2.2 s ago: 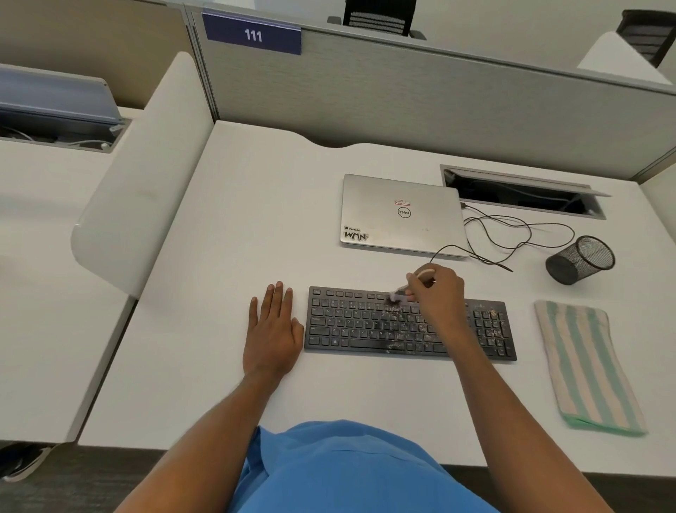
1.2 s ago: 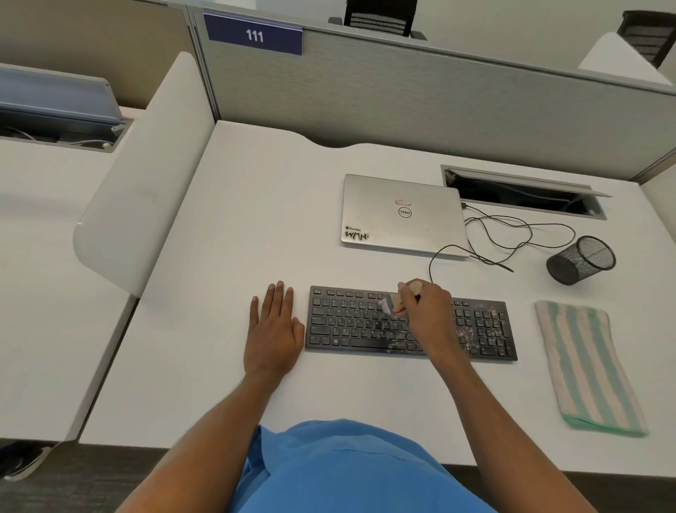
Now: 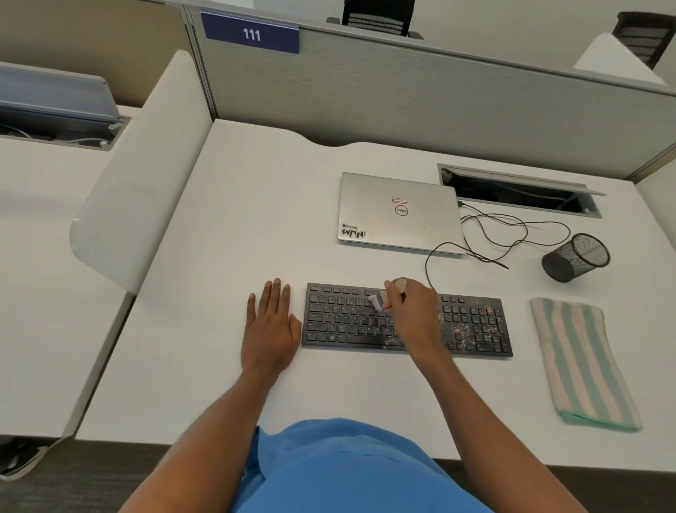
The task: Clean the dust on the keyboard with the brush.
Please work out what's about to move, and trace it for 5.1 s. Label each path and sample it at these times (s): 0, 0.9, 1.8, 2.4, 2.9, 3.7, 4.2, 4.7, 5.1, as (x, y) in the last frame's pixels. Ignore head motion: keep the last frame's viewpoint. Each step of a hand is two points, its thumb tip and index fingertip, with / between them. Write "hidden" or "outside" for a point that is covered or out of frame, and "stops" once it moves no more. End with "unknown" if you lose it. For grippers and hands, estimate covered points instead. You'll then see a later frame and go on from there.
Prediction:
small cleaning brush: (384, 297) (375, 297) (385, 314) (386, 310) (364, 317) (382, 317) (386, 316) (372, 321) (394, 325)
right hand: (393, 283)/(392, 308) (381, 280)/(384, 308) (392, 291)/(396, 315) (390, 302)/(395, 318) (366, 311)/(365, 320) (388, 303)/(388, 324) (392, 305)/(390, 327) (377, 310)/(376, 334) (399, 314)/(397, 337)

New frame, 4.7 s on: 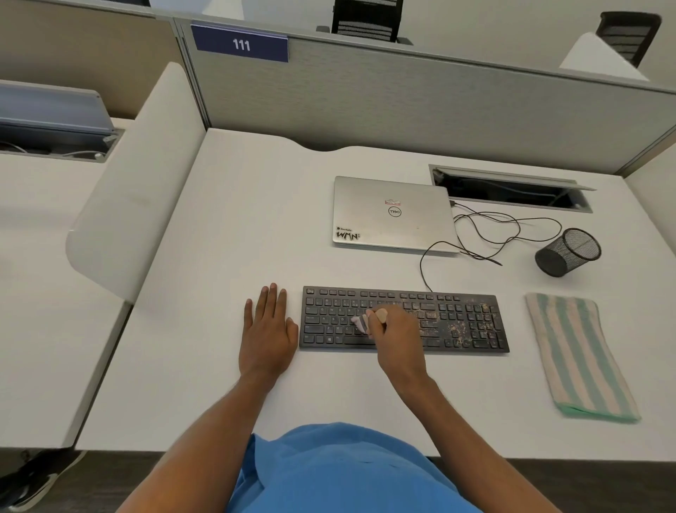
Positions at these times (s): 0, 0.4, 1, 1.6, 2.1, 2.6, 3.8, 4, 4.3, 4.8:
small cleaning brush: (368, 320) (389, 324) (401, 331) (402, 336) (360, 341) (373, 341) (393, 333) (361, 328) (393, 328) (391, 283)
right hand: (372, 310)/(372, 333) (393, 313)/(392, 335) (408, 323)/(407, 335) (406, 329)/(401, 340) (363, 339)/(361, 344) (378, 335)/(373, 343) (394, 326)/(390, 338) (363, 323)/(360, 334) (401, 323)/(397, 333) (399, 272)/(395, 285)

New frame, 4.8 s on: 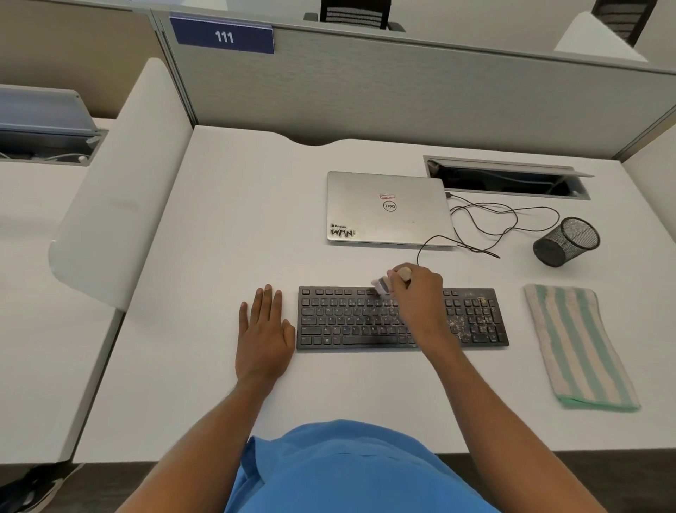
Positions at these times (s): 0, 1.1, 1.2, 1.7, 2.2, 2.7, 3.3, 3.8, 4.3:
small cleaning brush: (388, 282) (378, 295) (376, 299) (406, 280) (413, 279) (401, 283) (406, 289) (405, 281) (395, 279)
right hand: (395, 271)/(392, 284) (383, 287)/(379, 296) (379, 293)/(377, 300) (414, 265)/(411, 280) (418, 268)/(416, 279) (410, 269)/(407, 277) (412, 269)/(412, 286) (411, 266)/(414, 284) (401, 265)/(402, 281)

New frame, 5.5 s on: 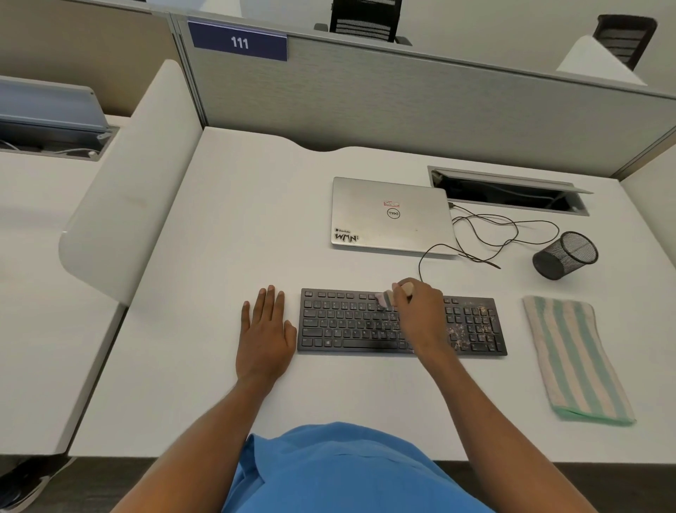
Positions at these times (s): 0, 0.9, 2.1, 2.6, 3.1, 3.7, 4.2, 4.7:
small cleaning brush: (391, 297) (401, 299) (403, 301) (403, 305) (383, 306) (384, 306) (395, 303) (398, 311)
right hand: (399, 284)/(395, 300) (409, 285)/(405, 303) (413, 288)/(412, 310) (409, 294)/(407, 309) (392, 301)/(387, 305) (388, 298)/(387, 305) (406, 293)/(404, 311) (407, 297)/(406, 318)

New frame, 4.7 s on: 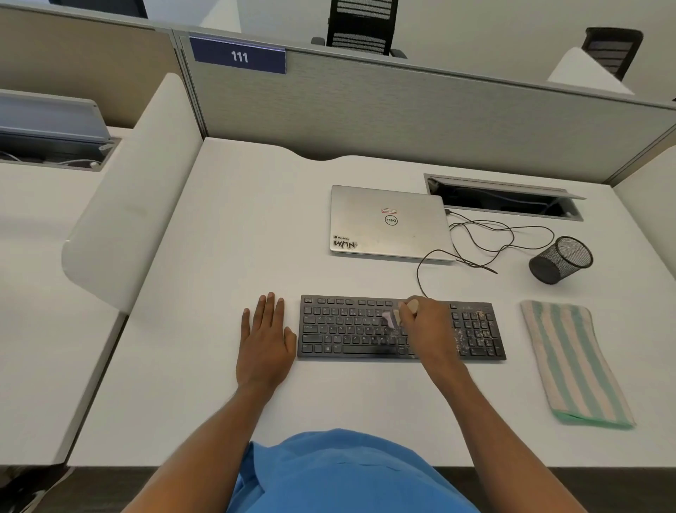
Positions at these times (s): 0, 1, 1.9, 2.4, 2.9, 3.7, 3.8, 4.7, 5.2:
small cleaning brush: (397, 316) (390, 320) (410, 320) (401, 320) (363, 328) (393, 335) (388, 321) (396, 332) (390, 337)
right hand: (405, 302)/(405, 323) (395, 308)/(397, 331) (411, 302)/(412, 307) (407, 308)/(406, 316) (375, 318)/(377, 330) (398, 311)/(402, 334) (401, 305)/(402, 330) (404, 310)/(407, 330) (395, 316)/(401, 334)

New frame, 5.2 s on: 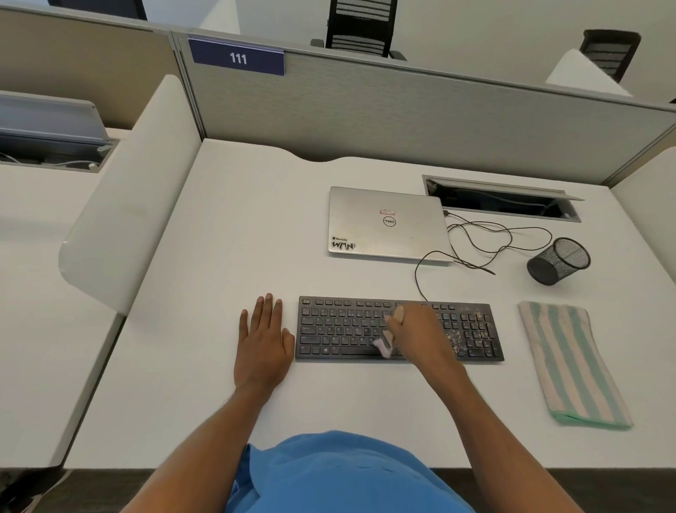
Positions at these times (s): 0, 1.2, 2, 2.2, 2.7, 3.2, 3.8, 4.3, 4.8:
small cleaning brush: (388, 338) (396, 337) (387, 324) (382, 332) (384, 329) (368, 340) (369, 336) (376, 333) (378, 344)
left hand: (282, 331)/(275, 303) (282, 331)/(275, 304) (283, 331)/(275, 303) (283, 331)/(274, 303) (283, 331)/(275, 304) (283, 331)/(275, 304) (282, 331)/(275, 304) (283, 331)/(275, 304) (303, 330)/(303, 303)
right hand: (393, 317)/(399, 335) (402, 322)/(398, 321) (395, 311)/(398, 334) (393, 320)/(395, 341) (392, 316)/(392, 341) (372, 333)/(372, 340) (373, 330)/(379, 341) (388, 326)/(385, 334) (388, 336)/(388, 345)

